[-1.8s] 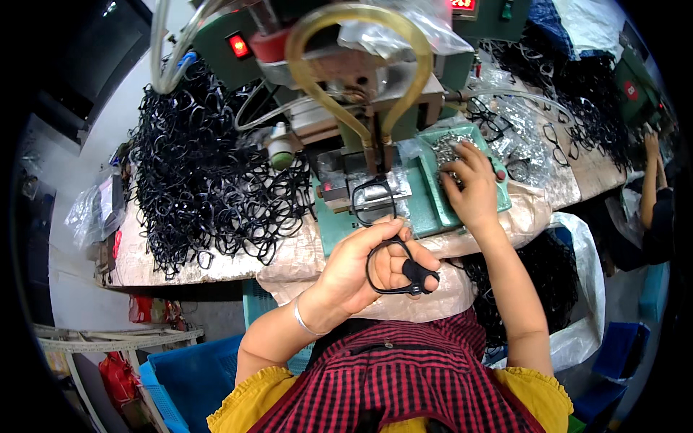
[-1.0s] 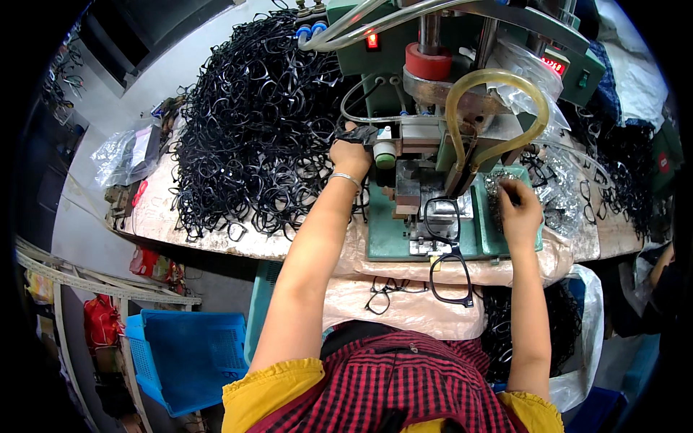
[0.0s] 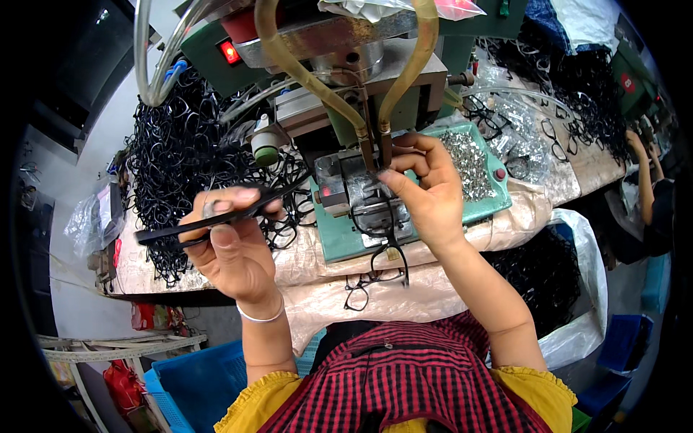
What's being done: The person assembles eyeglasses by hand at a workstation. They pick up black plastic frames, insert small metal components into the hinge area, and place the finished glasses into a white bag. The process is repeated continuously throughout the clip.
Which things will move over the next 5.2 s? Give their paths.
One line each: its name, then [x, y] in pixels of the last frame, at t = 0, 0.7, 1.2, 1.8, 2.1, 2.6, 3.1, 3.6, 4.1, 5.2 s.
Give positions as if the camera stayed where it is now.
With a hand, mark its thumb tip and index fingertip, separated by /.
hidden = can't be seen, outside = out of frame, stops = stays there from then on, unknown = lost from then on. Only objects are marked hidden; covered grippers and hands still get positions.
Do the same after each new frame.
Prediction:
black eyeglass frame: [222, 218] [387, 249] [381, 248] [381, 248] [381, 248] [381, 248] hidden hidden hidden hidden
black eyeglass frame: hidden hidden hidden [229, 205] [273, 215] [256, 243] [393, 241] [388, 243] [388, 243] hidden
left hand: [221, 218]/[220, 201] [388, 253]/[391, 242] [190, 199]/[172, 195] [207, 187]/[209, 184] [253, 193]/[261, 194] [261, 239]/[274, 228] [391, 255]/[398, 241] [234, 233]/[236, 225] [264, 247]/[268, 241] [374, 263]/[382, 252]
right hand: [386, 177]/[399, 144] [456, 171]/[459, 164] [467, 159]/[466, 154] [493, 202]/[495, 196] [402, 173]/[406, 158] [387, 186]/[396, 146] [463, 170]/[465, 164] [472, 151]/[470, 143] [481, 184]/[484, 177] [429, 175]/[430, 154]

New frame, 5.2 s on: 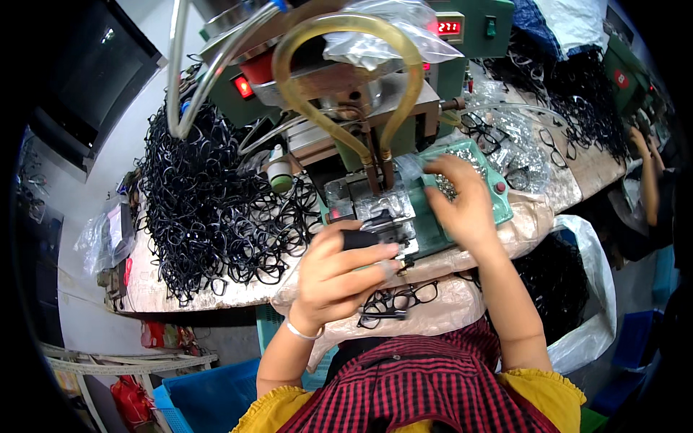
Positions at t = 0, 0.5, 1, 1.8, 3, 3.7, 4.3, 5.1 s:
black eyeglass frame: [388, 254] [412, 250] [393, 257] [393, 257] hidden hidden hidden hidden
black eyeglass frame: hidden hidden hidden [308, 245] [399, 256] [395, 258] [395, 258] hidden
black eyeglass frame: hidden hidden hidden hidden hidden hidden [299, 234] [403, 253]
left hand: [382, 278]/[390, 267] [383, 277]/[391, 262] [250, 281]/[253, 265] [287, 228]/[295, 232] [387, 251]/[406, 267] [267, 236]/[264, 233] [285, 222]/[288, 221] [396, 269]/[394, 263]
right hand: [432, 194]/[432, 174] [452, 184]/[449, 177] [458, 165]/[457, 158] [402, 195]/[409, 167] [456, 176]/[460, 167] [471, 173]/[472, 168] [401, 194]/[409, 164] [463, 190]/[467, 181]

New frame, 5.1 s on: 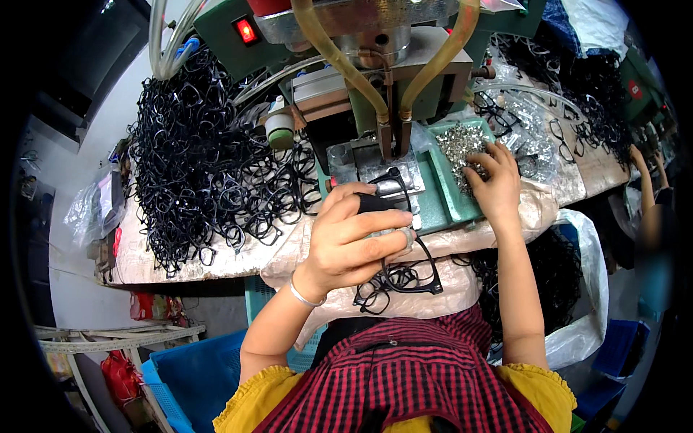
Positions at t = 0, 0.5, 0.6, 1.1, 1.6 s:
left hand: [400, 247]/[399, 240] [334, 266]/[326, 249] [245, 256]/[237, 242] [263, 218]/[257, 207] [275, 185]/[287, 189]
right hand: [471, 170]/[475, 160] [460, 158]/[461, 149] [486, 167]/[488, 163] [473, 164]/[475, 158] [418, 162]/[425, 143]

